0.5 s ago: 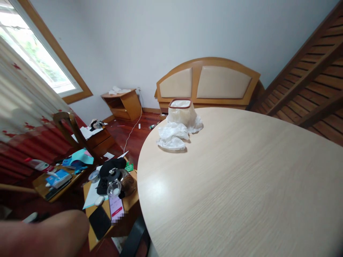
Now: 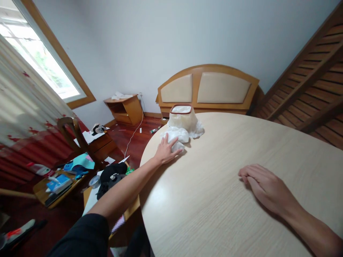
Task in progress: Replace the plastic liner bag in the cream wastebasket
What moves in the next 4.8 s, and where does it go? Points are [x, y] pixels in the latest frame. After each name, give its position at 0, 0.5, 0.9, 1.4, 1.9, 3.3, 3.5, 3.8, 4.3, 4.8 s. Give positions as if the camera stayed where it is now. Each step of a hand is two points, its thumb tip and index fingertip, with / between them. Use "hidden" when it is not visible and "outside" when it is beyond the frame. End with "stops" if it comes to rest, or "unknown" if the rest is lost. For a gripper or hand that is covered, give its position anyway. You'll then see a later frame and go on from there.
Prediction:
left hand: [181, 151]/[178, 140] [173, 147]/[173, 135] [173, 152]/[178, 138] [171, 152]/[177, 144] [210, 162]/[213, 152] [232, 154]/[232, 147] [232, 154]/[233, 147] [232, 154]/[232, 147] [232, 153]/[233, 147] [193, 114]/[191, 108]
right hand: [247, 174]/[246, 183] [239, 175]/[233, 176] [238, 175]/[233, 175] [237, 175]/[233, 175] [234, 171]/[232, 163] [246, 156]/[243, 148] stops

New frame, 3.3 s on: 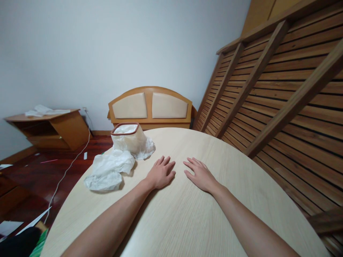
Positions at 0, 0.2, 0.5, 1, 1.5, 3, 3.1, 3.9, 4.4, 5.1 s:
cream wastebasket: [128, 138] [128, 138] [128, 138] [128, 138] [132, 139] [176, 157] [176, 157] [178, 159] [177, 159] [179, 161]
brown wastebasket rim ring: [125, 129] [125, 129] [125, 129] [125, 129] [127, 129] [175, 143] [175, 143] [177, 145] [177, 146] [179, 148]
white plastic liner bag: [133, 143] [133, 143] [133, 143] [133, 143] [139, 145] [181, 167] [181, 166] [183, 168] stops
left hand: [174, 172]/[175, 163] [174, 172]/[175, 163] [174, 172]/[175, 163] [174, 171]/[175, 164] [132, 135]/[130, 128] [176, 155]/[182, 153] [176, 155]/[182, 154] [179, 158]/[181, 159] [178, 159]/[180, 159] [168, 148]/[167, 136]
right hand: [185, 171]/[183, 162] [185, 171]/[183, 162] [185, 171]/[183, 162] [185, 171]/[183, 163] [185, 171]/[183, 163] [185, 156]/[182, 155] [185, 156]/[182, 156] [190, 158]/[189, 159] [190, 157]/[188, 159] [192, 147]/[189, 138]

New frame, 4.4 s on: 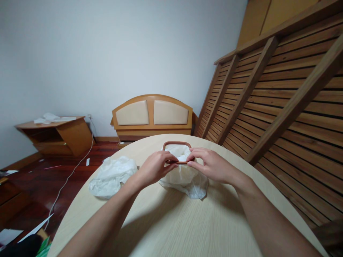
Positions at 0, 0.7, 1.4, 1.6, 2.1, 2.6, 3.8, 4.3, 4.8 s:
cream wastebasket: [177, 165] [180, 167] [181, 169] [182, 170] [181, 171] [181, 170] stops
brown wastebasket rim ring: [177, 152] [179, 154] [181, 157] [182, 157] [182, 158] [181, 157] stops
left hand: [177, 165]/[179, 165] [168, 155]/[167, 143] [168, 158]/[169, 144] [169, 159]/[169, 144] [168, 157]/[170, 145] [168, 157]/[169, 146] [178, 172]/[173, 143] stops
right hand: [187, 163]/[185, 165] [190, 153]/[188, 145] [194, 154]/[187, 149] [194, 154]/[188, 148] [195, 155]/[189, 152] [193, 153]/[188, 148] [186, 172]/[182, 145] stops

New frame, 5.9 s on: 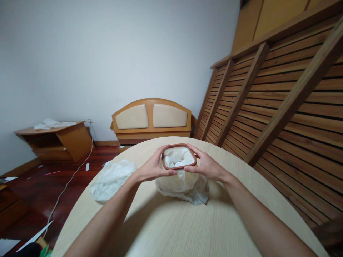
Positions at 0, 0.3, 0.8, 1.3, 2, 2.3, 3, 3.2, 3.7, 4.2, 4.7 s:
cream wastebasket: [178, 170] [178, 170] [178, 170] [178, 171] [181, 168] [180, 167] [180, 165] [179, 165] [176, 163] stops
brown wastebasket rim ring: [179, 156] [179, 156] [178, 155] [179, 152] [213, 155] [221, 160] [223, 159] stops
white plastic liner bag: [182, 178] [182, 179] [182, 179] [182, 179] [185, 176] [185, 174] [184, 172] [183, 170] [178, 165] [177, 166] [178, 159]
left hand: [177, 174]/[172, 145] [177, 174]/[172, 145] [178, 174]/[175, 145] [175, 169]/[166, 140] [177, 170]/[178, 151] [178, 167]/[180, 161] [178, 165]/[180, 164] [178, 163]/[180, 162] [173, 160]/[177, 156] [173, 159]/[179, 155] [180, 171]/[182, 164]
right hand: [183, 170]/[180, 145] [183, 169]/[181, 143] [181, 166]/[186, 155] [184, 163]/[190, 154] [205, 158]/[216, 159] [213, 162]/[229, 162] [218, 162]/[230, 160] [209, 156]/[211, 156] [194, 185]/[192, 187] [187, 184]/[186, 187] [187, 164]/[183, 165]

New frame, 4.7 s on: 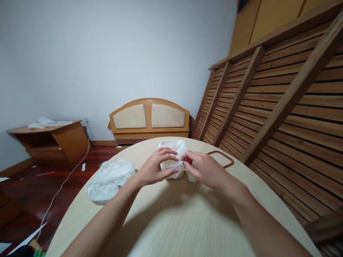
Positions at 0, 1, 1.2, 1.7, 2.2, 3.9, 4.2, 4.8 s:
cream wastebasket: [173, 161] [178, 173] stops
white plastic liner bag: [176, 158] [176, 158] [176, 160] [180, 167] [183, 163] [182, 162] [182, 162] [182, 155]
left hand: [177, 170]/[180, 163] [168, 157]/[168, 160] [169, 159]/[168, 161] [171, 162]/[169, 165] [167, 165]/[161, 167] [159, 150]/[156, 156] [159, 150]/[154, 157] [147, 152]/[155, 146]
right hand: [184, 163]/[181, 164] [186, 157]/[183, 156] [187, 159]/[185, 160] [191, 162]/[190, 164] [196, 146]/[194, 150] unknown

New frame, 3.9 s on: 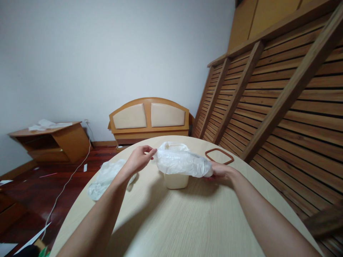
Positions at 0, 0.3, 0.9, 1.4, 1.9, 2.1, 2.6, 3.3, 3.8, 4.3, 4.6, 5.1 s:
cream wastebasket: [176, 170] [176, 170] [176, 170] [176, 170] [176, 170] [176, 170] [176, 170] [176, 170] [176, 170] [177, 170] [176, 168] [167, 160]
white plastic liner bag: [181, 161] [181, 160] [181, 154] [182, 149] [181, 153] [179, 154] [178, 155] [178, 153] [180, 154] [196, 146] [204, 147] [196, 149]
left hand: [158, 149]/[155, 155] [157, 149]/[153, 156] [146, 151]/[154, 145] [140, 144]/[141, 142] [147, 143]/[145, 140] [151, 143]/[149, 141] [161, 148]/[162, 148] [158, 148]/[164, 148] [167, 155]/[167, 154] [174, 166]/[171, 151] [173, 164]/[174, 164] [165, 156]/[166, 159]

